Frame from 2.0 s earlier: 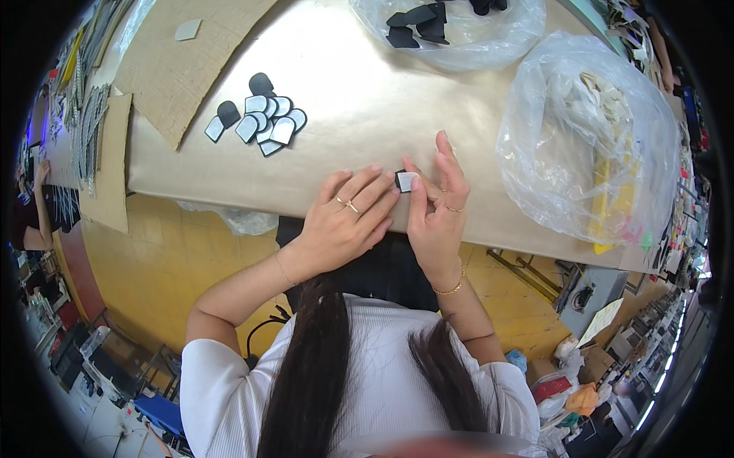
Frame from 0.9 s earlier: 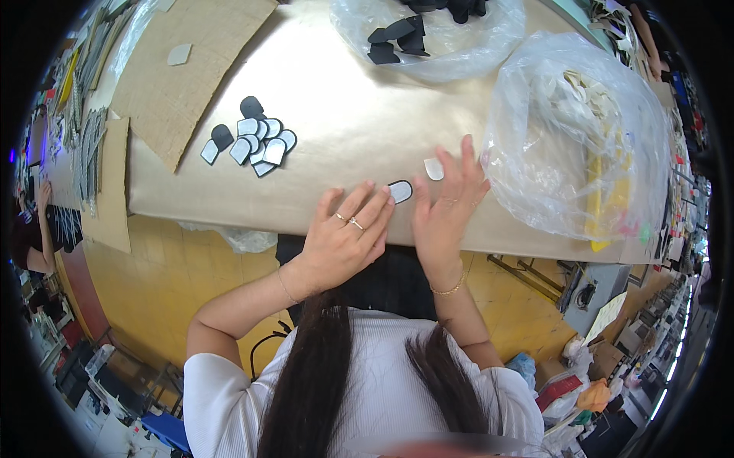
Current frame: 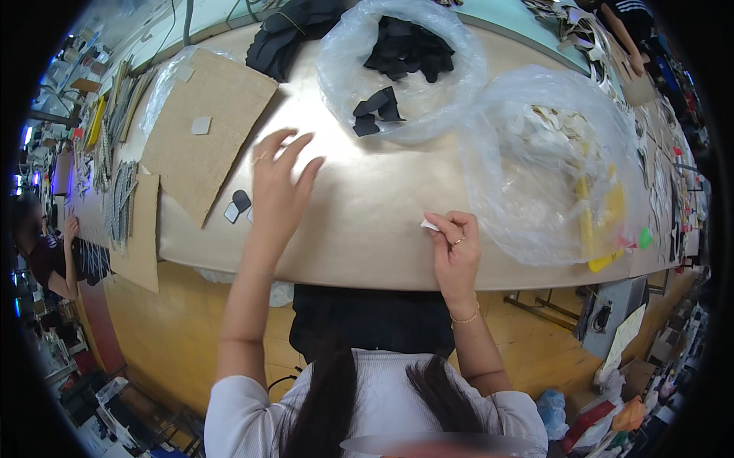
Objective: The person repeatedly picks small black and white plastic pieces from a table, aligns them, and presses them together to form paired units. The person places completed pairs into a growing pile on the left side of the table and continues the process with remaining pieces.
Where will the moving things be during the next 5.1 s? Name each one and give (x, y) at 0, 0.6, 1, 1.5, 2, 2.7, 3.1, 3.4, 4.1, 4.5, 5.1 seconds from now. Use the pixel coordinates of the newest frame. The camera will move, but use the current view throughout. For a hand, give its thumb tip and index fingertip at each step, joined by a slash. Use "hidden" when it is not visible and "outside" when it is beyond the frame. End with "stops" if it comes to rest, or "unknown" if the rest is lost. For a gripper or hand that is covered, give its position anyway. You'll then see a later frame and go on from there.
black rounded tab: hidden hidden hidden (439, 207) (424, 185) stops
black rounded tab: (378, 105) (383, 82) (401, 225) (368, 214) (388, 227) (406, 212) (420, 209) (392, 228) (381, 243) (368, 239) (382, 200)
black rounded tab: hidden hidden hidden hidden hidden hidden hidden (410, 234) (401, 251) (420, 248) (431, 228)
black rounded tab: hidden hidden hidden hidden hidden hidden hidden hidden (400, 256) (420, 256) (431, 234)
white rounded insert: (430, 226) (435, 223) (435, 225) (475, 208) (428, 225) (451, 228) (461, 241) (424, 281) (432, 227) (437, 231) (453, 223)
left hand: (318, 159)/(310, 134) (376, 103)/(372, 83) (386, 225)/(392, 213) (352, 206)/(362, 208) (374, 229)/(372, 223) (392, 226)/(387, 193) (371, 215)/(368, 200) (376, 231)/(372, 225) (378, 243)/(379, 233) (355, 241)/(355, 228) (361, 218)/(375, 205)
right hand: (433, 228)/(428, 215) (435, 225)/(431, 213) (434, 223)/(422, 222) (471, 203)/(459, 200) (422, 221)/(413, 220) (447, 223)/(437, 222) (451, 239)/(448, 234) (415, 271)/(413, 266) (431, 232)/(423, 229) (429, 238)/(427, 249) (441, 225)/(446, 231)

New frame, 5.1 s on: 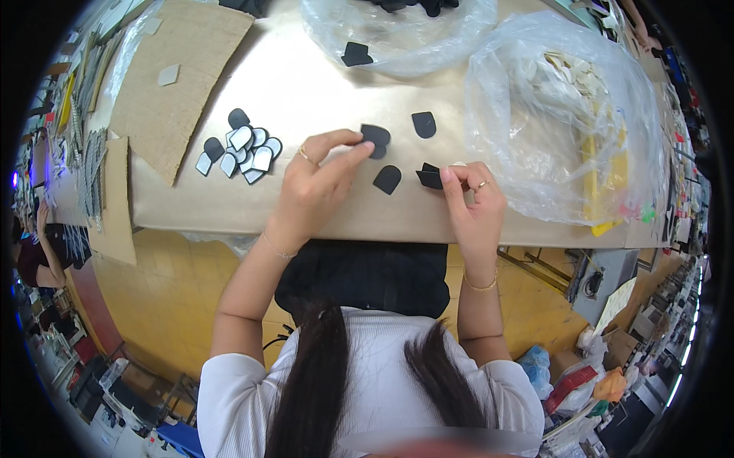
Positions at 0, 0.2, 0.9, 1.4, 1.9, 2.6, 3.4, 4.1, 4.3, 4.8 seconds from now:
black rounded tab: (375, 140) (387, 160) (349, 128) stops
black rounded tab: (376, 145) (387, 166) (383, 150) (376, 148) stops
black rounded tab: (430, 173) (428, 173) (428, 173) (428, 173) (431, 198) (411, 176) (404, 172) stops
black rounded tab: (430, 180) (428, 181) (428, 181) (428, 181) (427, 200) (384, 208) (386, 211) (384, 209) (383, 207) (390, 207)
white rounded insert: (456, 168) (464, 163) (468, 155) (472, 149) (446, 183) (416, 200) (386, 217) (384, 211) (384, 210) (391, 207)
left hand: (350, 160)/(367, 144) (357, 180)/(372, 170) (333, 157)/(348, 130) (400, 191)/(399, 168) (413, 207)/(414, 201) (372, 237)/(374, 217) (369, 248)/(379, 225) (372, 245)/(379, 221) stops
right hand: (441, 170)/(446, 176) (444, 164)/(456, 150) (394, 151)/(398, 149) (462, 162)/(457, 150) (434, 201)/(435, 191) (426, 172)/(424, 164) (391, 212)/(396, 210) (388, 205)/(394, 204) (387, 206)/(396, 205) (403, 199)/(406, 184)

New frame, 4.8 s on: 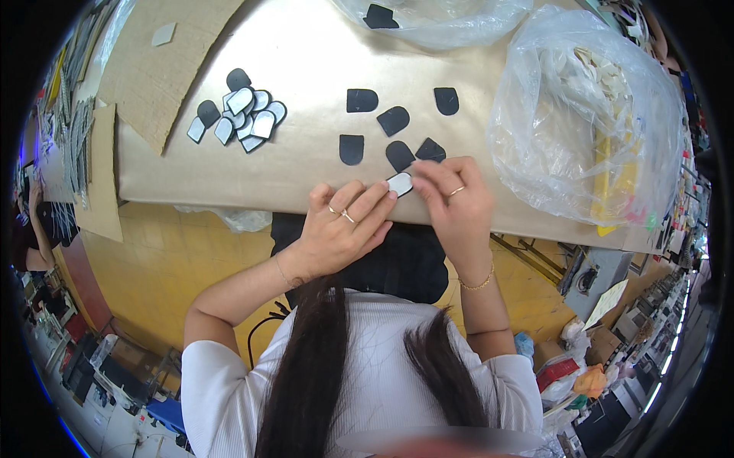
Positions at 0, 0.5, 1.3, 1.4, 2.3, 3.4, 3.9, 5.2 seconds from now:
black rounded tab: (351, 149) (351, 149) (351, 149) (351, 149) (352, 147) (390, 181) (390, 180) (393, 199)
black rounded tab: (399, 184) (393, 188) (403, 209) (405, 214) (278, 128) stops
white rounded insert: (399, 184) (395, 188) (405, 210) (406, 214) (278, 128) stops
white rounded insert: hidden hidden hidden hidden (437, 173) (393, 182) (390, 180) (394, 200)
left hand: (378, 223)/(390, 196) (391, 206)/(388, 173) (390, 203)/(397, 195) (388, 203)/(399, 202) (340, 153)/(338, 125) (369, 214)/(371, 186) (373, 226)/(383, 192) (378, 197)/(375, 189)
right hand: (415, 178)/(420, 162) (405, 193)/(400, 176) (405, 211)/(411, 199) (405, 217)/(408, 204) (434, 178)/(436, 164) (398, 178)/(405, 157) (396, 175)/(404, 159) (583, 119)/(584, 114)

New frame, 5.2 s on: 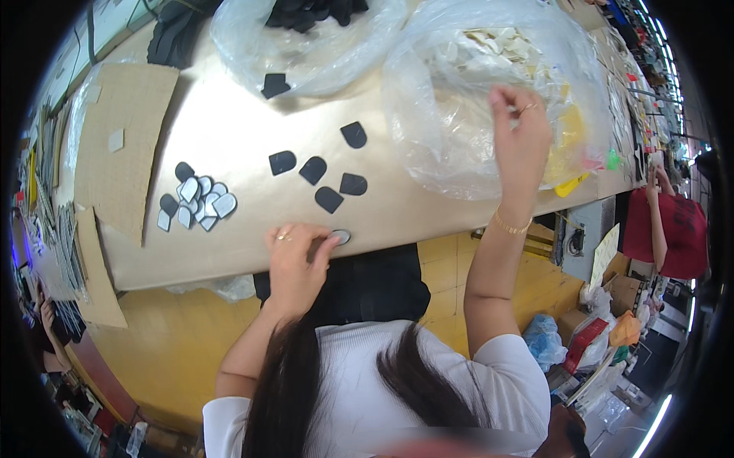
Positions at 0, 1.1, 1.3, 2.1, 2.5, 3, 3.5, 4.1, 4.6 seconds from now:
black rounded tab: (329, 199) (332, 197) (330, 198) (336, 209) (349, 210) (346, 219) stops
black rounded tab: (338, 237) (226, 205) stops
white rounded insert: (338, 237) (226, 205) stops
white rounded insert: hidden hidden hidden (377, 213) (374, 214) (360, 219) (346, 224) stops
left hand: (328, 238)/(321, 232) (334, 230)/(336, 207) (331, 232)/(336, 209) (346, 249)/(338, 219) (340, 248)/(354, 226) (339, 252)/(340, 232) (339, 260)/(338, 239) (340, 260)/(342, 230) (345, 241)/(335, 217)
right hand: (492, 96)/(493, 90) (466, 125)/(463, 115) (469, 147)/(463, 131) (382, 207)/(382, 202) (376, 208)/(377, 205) (362, 212)/(369, 211) (349, 218)/(359, 222) (353, 216)/(364, 215) (354, 230)/(350, 205)

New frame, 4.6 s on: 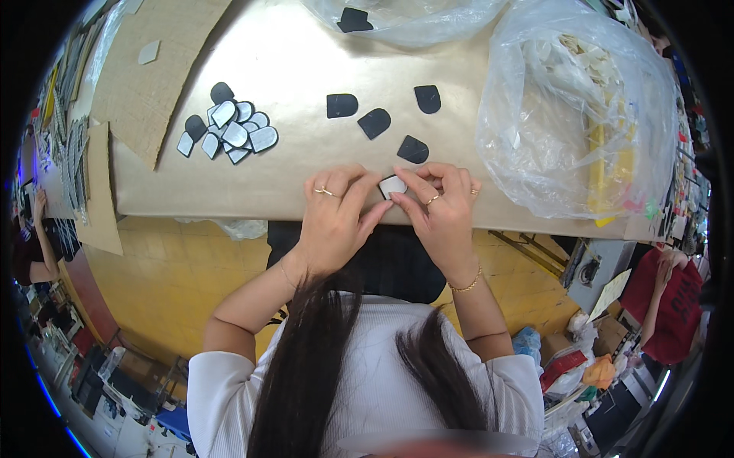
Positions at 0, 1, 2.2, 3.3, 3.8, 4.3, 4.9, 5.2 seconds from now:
black rounded tab: (392, 187) (390, 224) (397, 202) (402, 208) (232, 146) hidden hidden hidden
black rounded tab: (413, 149) (413, 149) (413, 149) (413, 149) (413, 149) (405, 173) (382, 176) (383, 177)
white rounded insert: (392, 187) (392, 222) (400, 203) (401, 213) (232, 146) hidden hidden hidden
white rounded insert: hidden hidden hidden hidden (449, 178) (427, 183) (389, 178) (384, 177)
left hand: (383, 207)/(381, 180) (376, 197)/(389, 207) (375, 190)/(381, 188) (383, 213)/(388, 215) (243, 143)/(231, 143) (389, 213)/(403, 176) (364, 218)/(368, 185) (361, 219)/(368, 189)
right hand: (397, 198)/(400, 170) (393, 225)/(390, 208) (396, 210)/(403, 183) (401, 217)/(410, 212) (444, 183)/(453, 170) (433, 180)/(436, 164) (395, 171)/(400, 160) (389, 171)/(395, 161)

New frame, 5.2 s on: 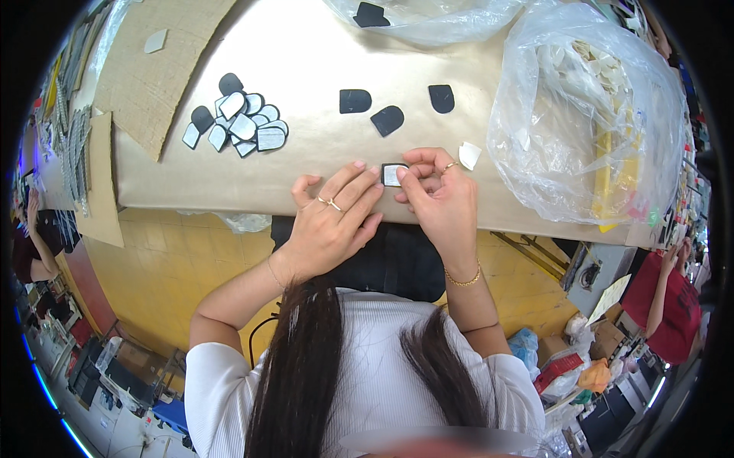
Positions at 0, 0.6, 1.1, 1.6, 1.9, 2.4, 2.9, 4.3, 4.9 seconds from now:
black rounded tab: (388, 120) (388, 120) (388, 120) (388, 120) (388, 120) (406, 172) (399, 177) (396, 178) (403, 184)
white rounded insert: (393, 175) (392, 174) (397, 175) (378, 169) hidden hidden hidden hidden hidden
white rounded insert: (469, 156) (469, 156) (469, 155) (462, 163) (466, 169) (458, 173) (409, 182) (399, 181) (401, 184)
white rounded insert: hidden hidden hidden hidden hidden hidden (411, 186) (401, 186) (451, 178)
left hand: (368, 216)/(377, 187) (374, 217)/(383, 182) (375, 204)/(390, 174) (359, 172)/(357, 162) (275, 121)/(264, 100) (386, 205)/(400, 181) (379, 218)/(389, 191) (374, 216)/(389, 185) (369, 219)/(393, 189)
right hand: (399, 170)/(405, 159) (398, 171)/(403, 160) (458, 171)/(468, 160) (464, 166)/(467, 159) (461, 169)/(464, 163) (452, 169)/(451, 156) (409, 169)/(419, 177) (402, 168)/(409, 179) (449, 168)/(450, 175)

